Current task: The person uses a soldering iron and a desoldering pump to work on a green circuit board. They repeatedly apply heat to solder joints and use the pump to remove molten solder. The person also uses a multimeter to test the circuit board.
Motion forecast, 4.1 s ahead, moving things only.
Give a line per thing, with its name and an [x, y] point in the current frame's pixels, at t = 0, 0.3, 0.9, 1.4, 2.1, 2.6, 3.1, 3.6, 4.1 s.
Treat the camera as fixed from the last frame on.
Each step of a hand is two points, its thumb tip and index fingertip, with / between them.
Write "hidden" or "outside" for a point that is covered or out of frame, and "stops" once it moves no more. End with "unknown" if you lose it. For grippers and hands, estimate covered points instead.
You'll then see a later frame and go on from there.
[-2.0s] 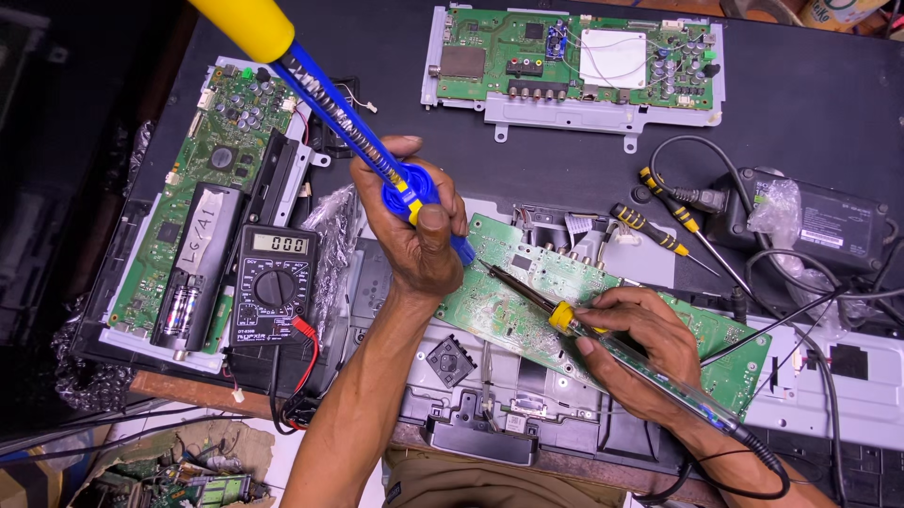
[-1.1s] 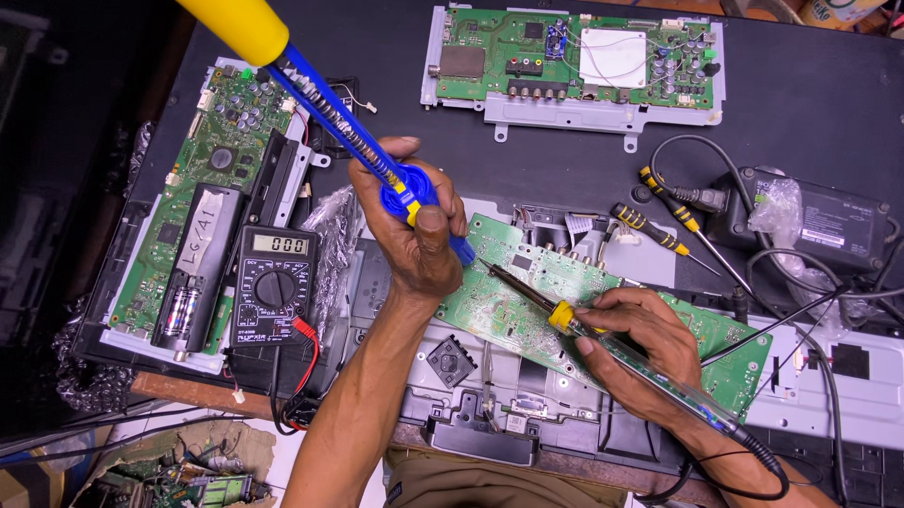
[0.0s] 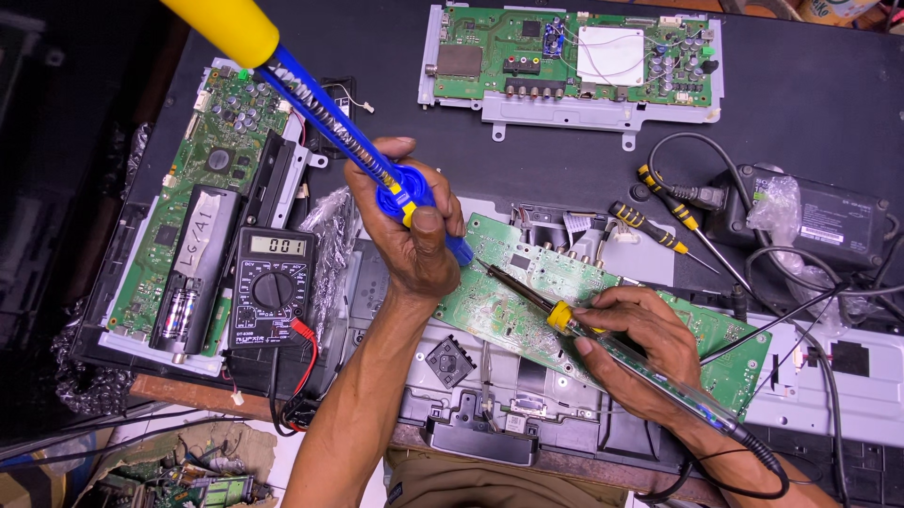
blue and yellow desoldering pump: [379, 167] [380, 169] [377, 168] [376, 172] [402, 193] [373, 165] [442, 212] [449, 214] [461, 222]
soldering iron with yellow collar: [609, 346] [610, 346] [609, 345] [609, 346] [610, 350] [652, 339] [684, 323] [699, 329] [704, 334]
left hand: [424, 213]/[408, 154] [424, 214]/[408, 156] [423, 215]/[406, 154] [420, 218]/[401, 150] [451, 248]/[430, 182] [435, 198]/[395, 136] [452, 254]/[437, 224] [462, 271]/[442, 229] [469, 272]/[455, 232]
right hand: [579, 338]/[578, 315] [580, 337]/[579, 316] [581, 337]/[579, 314] [580, 336]/[576, 313] [578, 338]/[577, 315] [626, 327]/[632, 309] [668, 310]/[681, 283] [686, 327]/[703, 297] [693, 337]/[715, 307]

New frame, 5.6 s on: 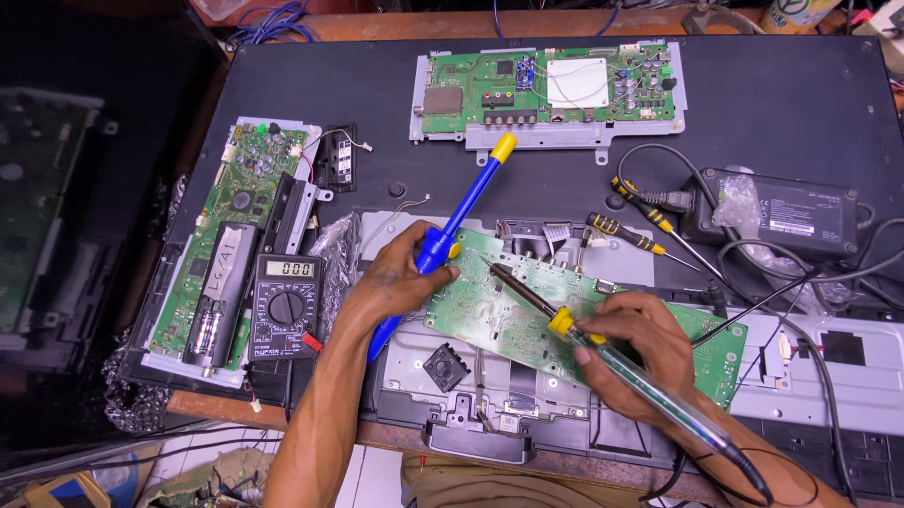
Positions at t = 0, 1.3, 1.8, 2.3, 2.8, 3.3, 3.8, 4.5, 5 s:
blue and yellow desoldering pump: [445, 238] outside outside [480, 456] [328, 165] [357, 173] [349, 182] [348, 186] [349, 191]
soldering iron with yellow collar: [610, 356] [628, 439] [569, 456] [675, 295] [593, 334] [581, 329] [575, 329] [572, 329] [558, 332]
left hand: [456, 272]/[445, 250] outside/[509, 487] [555, 503]/[567, 459] outside/[484, 455] [364, 176]/[339, 129] [401, 193]/[375, 151] [383, 204]/[371, 161] [384, 211]/[369, 168] [388, 217]/[370, 174]
right hand: [577, 350]/[587, 326] [663, 491]/[637, 445] [580, 492]/[558, 451] [664, 295]/[685, 249] [555, 322]/[558, 307] [554, 316]/[553, 304] [549, 319]/[546, 303] [546, 319]/[545, 303] [534, 331]/[533, 313]

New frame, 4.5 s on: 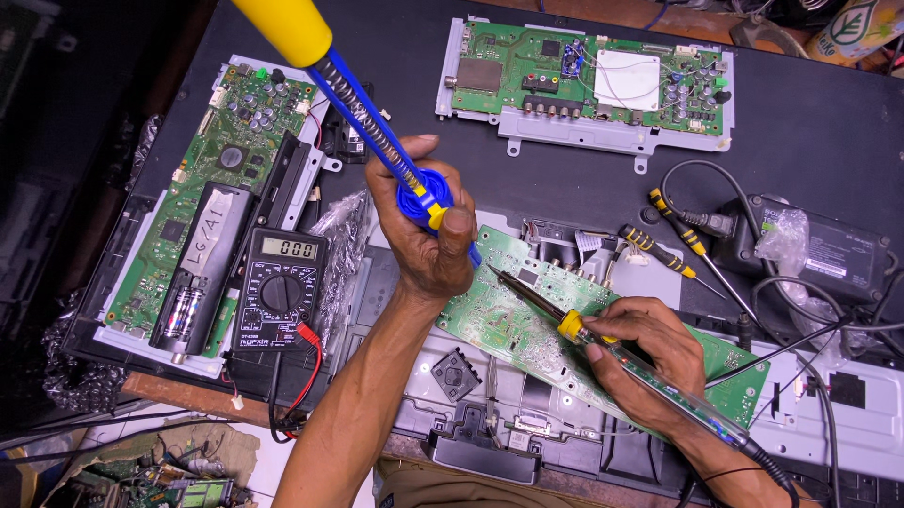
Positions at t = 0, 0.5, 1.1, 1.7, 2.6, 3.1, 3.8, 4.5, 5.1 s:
blue and yellow desoldering pump: [407, 172] [406, 178] [410, 185] [406, 186] [408, 194] [405, 195] [402, 196] [412, 205] [407, 205]
soldering iron with yellow collar: [617, 358] [609, 364] [609, 362] [613, 360] [624, 340] stops
left hand: [457, 212]/[429, 151] [458, 220]/[427, 158] [470, 225]/[434, 161] [466, 228]/[430, 162] [465, 238]/[424, 164] [465, 245]/[423, 169] [462, 246]/[424, 171] [477, 259]/[433, 178] [469, 258]/[432, 179]

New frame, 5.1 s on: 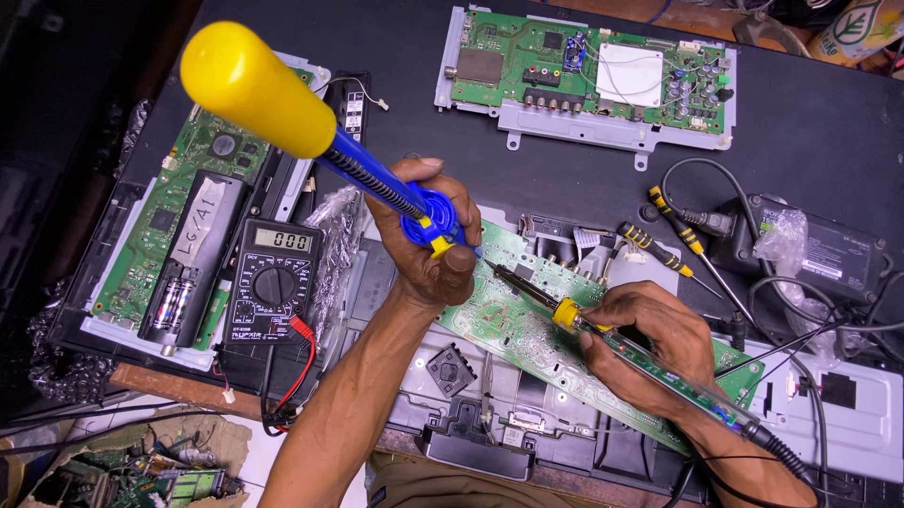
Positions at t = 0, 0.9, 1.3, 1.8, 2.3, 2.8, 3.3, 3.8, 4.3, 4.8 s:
blue and yellow desoldering pump: [404, 199] [401, 202] [403, 202] [402, 200] [403, 202] [391, 201] [424, 231] [297, 280] [467, 389] [508, 467]
soldering iron with yellow collar: [619, 346] [618, 344] [622, 342] [618, 344] [618, 343] [623, 340] [639, 349] [716, 342] [716, 325] [734, 426]
left hand: [467, 255]/[430, 173] [462, 258]/[428, 179] [459, 260]/[431, 180] [459, 258]/[429, 180] [460, 259]/[430, 181] [451, 253]/[416, 171] [492, 278]/[466, 203] [384, 359]/[339, 234] [491, 422]/[461, 378] [467, 473]/[497, 428]
right hand: [580, 327]/[589, 321] [582, 331]/[591, 320] [583, 329]/[592, 318] [583, 330]/[590, 317] [584, 329]/[591, 317] [585, 320]/[592, 313] [597, 332]/[608, 328] [676, 314]/[680, 302] [687, 312]/[690, 273] [747, 450]/[672, 394]

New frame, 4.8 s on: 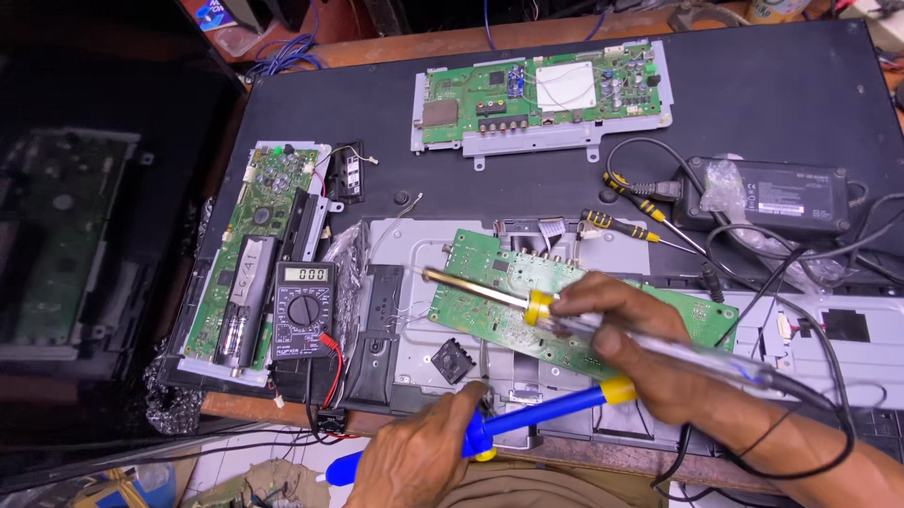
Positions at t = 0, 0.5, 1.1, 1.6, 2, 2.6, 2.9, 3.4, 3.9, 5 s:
blue and yellow desoldering pump: [492, 426] [554, 459] [438, 357] [430, 264] [404, 274] [375, 304] [382, 295] [414, 256] [314, 221] [337, 203]
soldering iron with yellow collar: [599, 326] [539, 412] [626, 280] [579, 300] [598, 305] [601, 324] [596, 320] [577, 286] [566, 326] [559, 308]
left hand: [458, 435]/[476, 393] [534, 450]/[544, 415] [454, 395]/[447, 384] [438, 294]/[432, 282] [432, 305]/[422, 263] [422, 327]/[408, 287] [421, 315]/[411, 284] [431, 285]/[421, 253] [351, 216]/[336, 188] [374, 197]/[357, 185]
right hand: [600, 338]/[558, 315] [529, 438]/[500, 400] [606, 288]/[602, 254] [546, 353]/[549, 275] [555, 365]/[572, 274] [551, 388]/[579, 318] [551, 389]/[574, 306] [541, 350]/[551, 253] [550, 339]/[534, 297] [542, 305]/[532, 283]

